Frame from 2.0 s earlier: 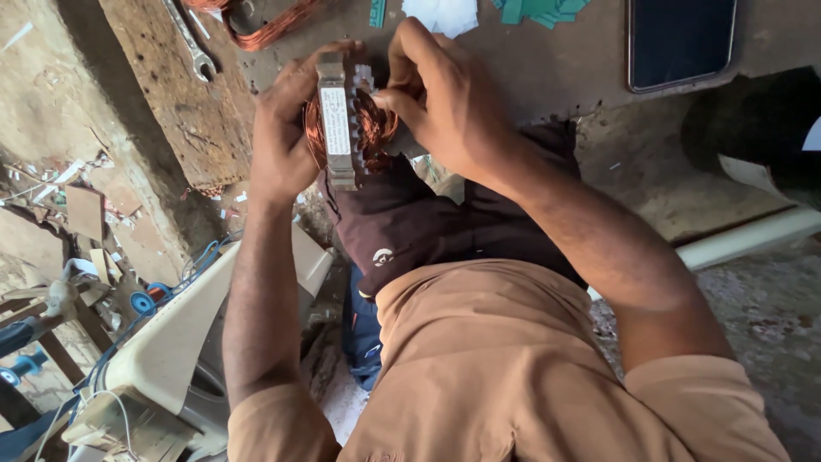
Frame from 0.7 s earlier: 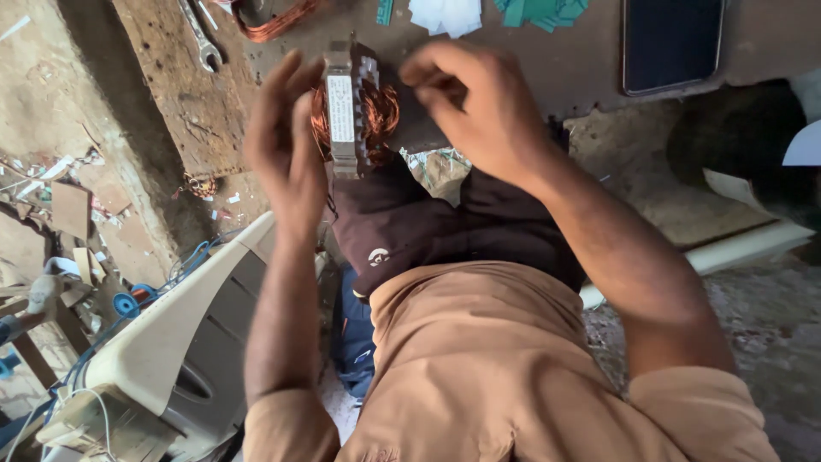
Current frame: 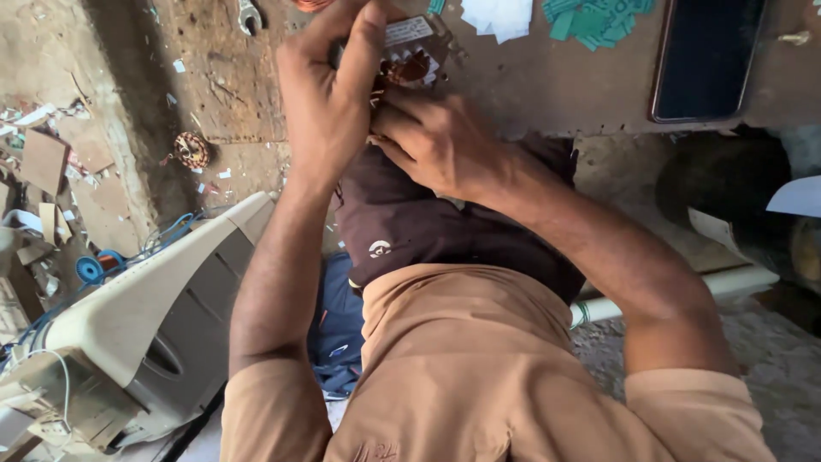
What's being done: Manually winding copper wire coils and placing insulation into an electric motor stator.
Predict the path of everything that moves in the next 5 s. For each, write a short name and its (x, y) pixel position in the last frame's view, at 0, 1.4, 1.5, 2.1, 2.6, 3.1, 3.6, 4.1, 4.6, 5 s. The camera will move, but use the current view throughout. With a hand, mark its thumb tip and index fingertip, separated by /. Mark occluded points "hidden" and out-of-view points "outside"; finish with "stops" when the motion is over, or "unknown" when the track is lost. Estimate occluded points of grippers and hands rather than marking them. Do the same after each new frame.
motor stator with copper windings: (400, 58) (403, 109) (400, 103) (419, 74) (430, 60) (434, 53) (435, 52) (436, 52) (443, 48) (423, 53)
left hand: (375, 13)/(390, 21) (393, 153)/(325, 79) (403, 145)/(335, 68) (412, 56)/outside (423, 39)/(406, 7) (429, 27)/(419, 11) (432, 28)/(422, 9) (429, 22)/(421, 5) (430, 2)/(419, 3) (426, 2)/outside
right hand: (375, 144)/(378, 125) (408, 179)/(416, 160) (422, 190)/(428, 183) (428, 141)/(403, 132) (399, 148)/(404, 130) (389, 141)/(417, 126) (388, 138)/(417, 120) (397, 132)/(412, 116) (425, 122)/(407, 116) (416, 138)/(411, 115)

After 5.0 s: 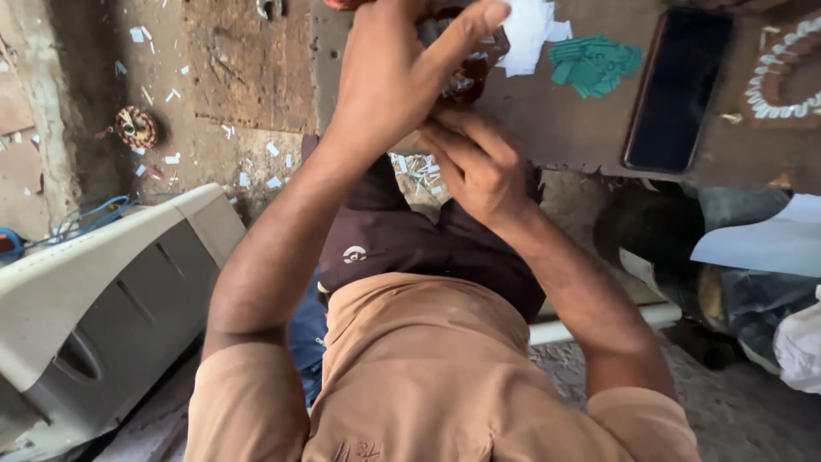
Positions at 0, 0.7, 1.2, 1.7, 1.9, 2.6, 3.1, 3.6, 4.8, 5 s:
motor stator with copper windings: (455, 62) (445, 72) (447, 64) (447, 73) (451, 70) (438, 103) (442, 90) stops
left hand: (488, 16)/outside (441, 148)/(416, 105) (442, 139)/(418, 105) (409, 77)/outside (410, 84)/outside (426, 130)/(417, 109) (413, 59)/(413, 100) (407, 54)/(407, 97) stops
right hand: (427, 139)/(430, 116) (436, 141)/(454, 111) (452, 134)/(461, 108) (515, 62)/outside (517, 48)/outside (467, 111)/(465, 100) (483, 81)/(472, 63) (477, 118)/(480, 77) (465, 115)/(474, 88) (472, 104)/(475, 93)

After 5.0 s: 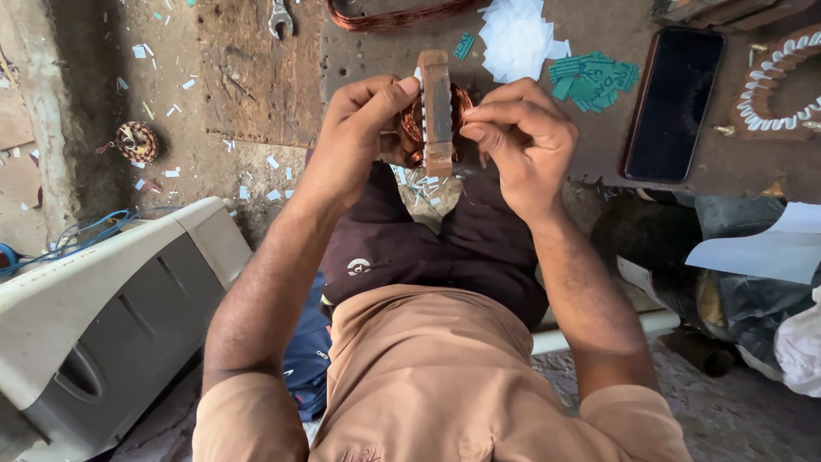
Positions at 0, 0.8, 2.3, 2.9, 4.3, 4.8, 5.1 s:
left hand: (405, 82)/(405, 121) (416, 110)/(412, 122) (400, 84)/(400, 118) (408, 90)/(401, 121) (398, 122)/(370, 93) (335, 49)/(339, 69) (337, 43)/(343, 67)
right hand: (468, 125)/(470, 115) (483, 126)/(474, 93) (459, 145)/(469, 104) (462, 140)/(468, 135) (497, 119)/(494, 113) unknown

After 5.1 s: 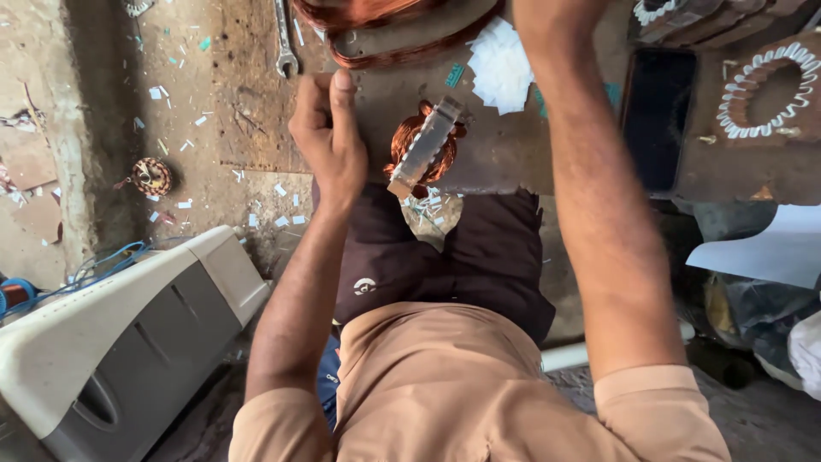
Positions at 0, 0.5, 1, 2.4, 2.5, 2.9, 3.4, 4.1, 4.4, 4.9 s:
copper wire coil loop: hidden (555, 145) (519, 211) (489, 200) (492, 199) (489, 186) (491, 171) (529, 194) (547, 241) (455, 156)
left hand: (339, 77)/(345, 97) (510, 119)/(536, 146) (505, 220)/(512, 219) (419, 158)/(422, 197) (428, 151)/(424, 194) (444, 140)/(442, 185) (469, 186)/(463, 196) (412, 92)/(419, 96) (347, 77)/(358, 85) (410, 144)/(414, 143)

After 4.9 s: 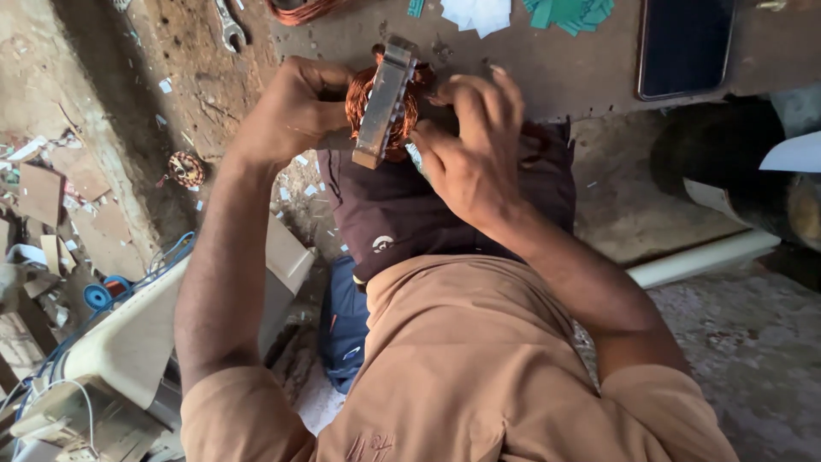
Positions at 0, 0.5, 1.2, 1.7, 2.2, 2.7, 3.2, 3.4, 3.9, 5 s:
copper wire coil loop: (430, 109) (433, 96) (428, 100) (422, 119) (417, 124) (424, 118) (430, 121) (433, 121) (447, 123) (447, 123)
small green insulation piece: hidden hidden hidden hidden hidden hidden hidden hidden (527, 82) (532, 132)
left hand: (372, 107)/(377, 105) (362, 96)/(364, 92) (364, 96)/(364, 85) (362, 86)/(365, 65) (342, 89)/(357, 72) (341, 83)/(358, 69) (360, 85)/(363, 70) (362, 82)/(361, 68) (329, 83)/(304, 54) (506, 181)/(502, 160)
right hand: (414, 139)/(428, 134) (411, 135)/(418, 121) (406, 132)/(414, 121) (427, 121)/(423, 110) (432, 112)/(424, 99) (422, 113)/(425, 103) (440, 106)/(423, 94) (436, 118)/(426, 103) (520, 104)/(527, 85) (539, 138)/(549, 129)

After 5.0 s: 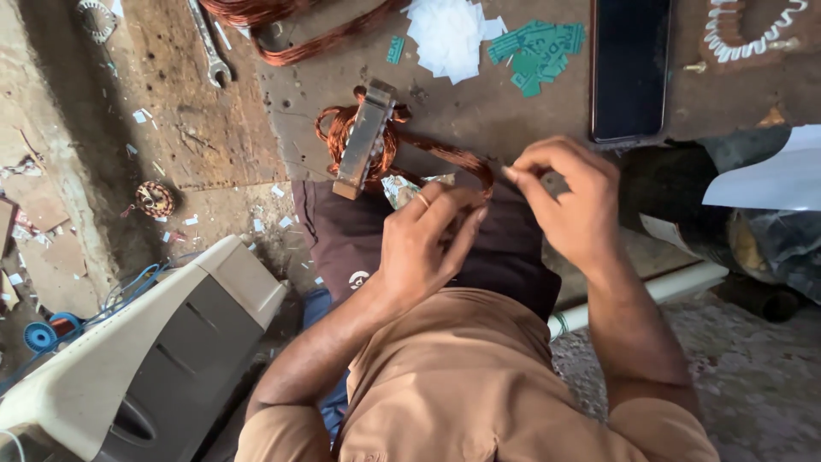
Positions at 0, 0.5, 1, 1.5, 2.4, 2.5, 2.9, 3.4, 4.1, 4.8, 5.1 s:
small green insulation piece: (504, 169) (491, 220) (436, 161) hidden hidden hidden hidden hidden hidden hidden hidden
small green insulation piece: hidden hidden hidden hidden hidden hidden hidden hidden hidden (503, 189) (454, 226)
left hand: (482, 214)/(478, 195) (480, 232)/(481, 210) (146, 171)/(189, 178) (344, 133)/(353, 107) (353, 131)/(356, 111) (355, 133)/(358, 111) (355, 132)/(355, 110) (355, 130)/(355, 109) (342, 132)/(347, 112) (312, 212)/(309, 212) (443, 237)/(441, 217)
right hand: (511, 174)/(519, 167) (495, 227)/(505, 202) (439, 168)/(445, 152) (407, 154)/(411, 141) (408, 141)/(418, 147) (408, 145)/(416, 146) (409, 145)/(413, 141) (420, 165)/(411, 138) (535, 119)/(542, 90) (518, 191)/(527, 183) (464, 235)/(469, 213)

